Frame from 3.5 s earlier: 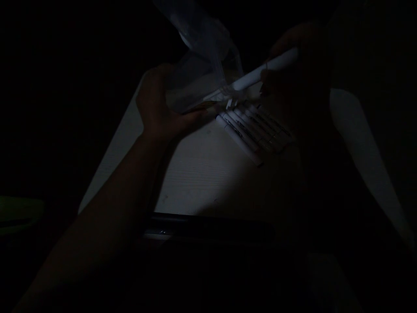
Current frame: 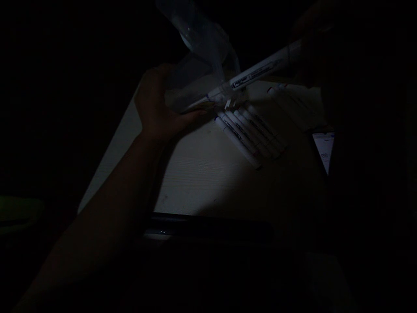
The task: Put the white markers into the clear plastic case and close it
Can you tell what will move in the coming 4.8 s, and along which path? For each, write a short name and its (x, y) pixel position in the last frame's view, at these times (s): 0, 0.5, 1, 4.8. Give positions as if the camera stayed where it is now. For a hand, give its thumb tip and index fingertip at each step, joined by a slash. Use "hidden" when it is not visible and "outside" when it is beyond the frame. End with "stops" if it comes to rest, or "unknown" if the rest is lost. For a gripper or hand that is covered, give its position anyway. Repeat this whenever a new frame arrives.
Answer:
white marker: hidden (225, 98) (214, 105) hidden
left hand: (206, 126)/(172, 68) (209, 123)/(181, 72) (209, 121)/(184, 74) (210, 123)/(184, 74)

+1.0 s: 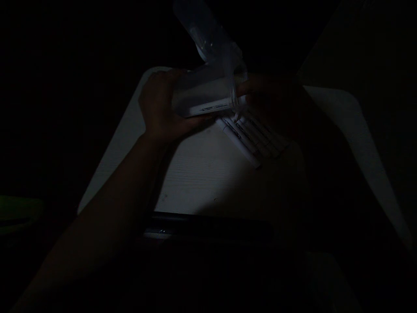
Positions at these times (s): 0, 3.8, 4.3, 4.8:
white marker with blue tip: (269, 128) hidden hidden (213, 104)

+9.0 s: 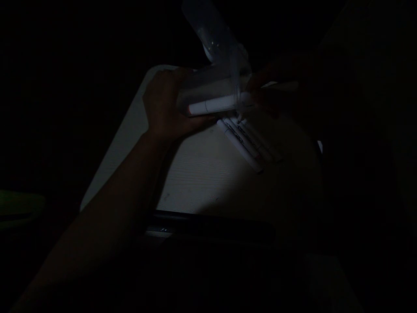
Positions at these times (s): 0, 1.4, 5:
white marker with green tip: (262, 142) (262, 142) (229, 93)

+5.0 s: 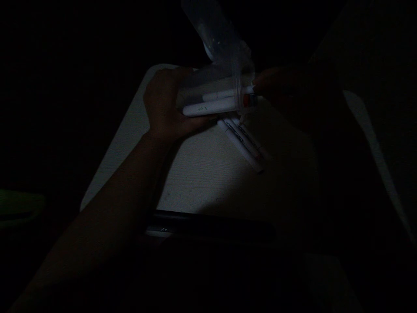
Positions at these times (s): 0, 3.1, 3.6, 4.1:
clear plastic case with hinged lid: (215, 91) (213, 90) (213, 92) (217, 101)
white marker with orange tip: (216, 106) (215, 105) (215, 106) (215, 116)
white marker with yellow tip: (254, 141) hidden hidden (224, 93)

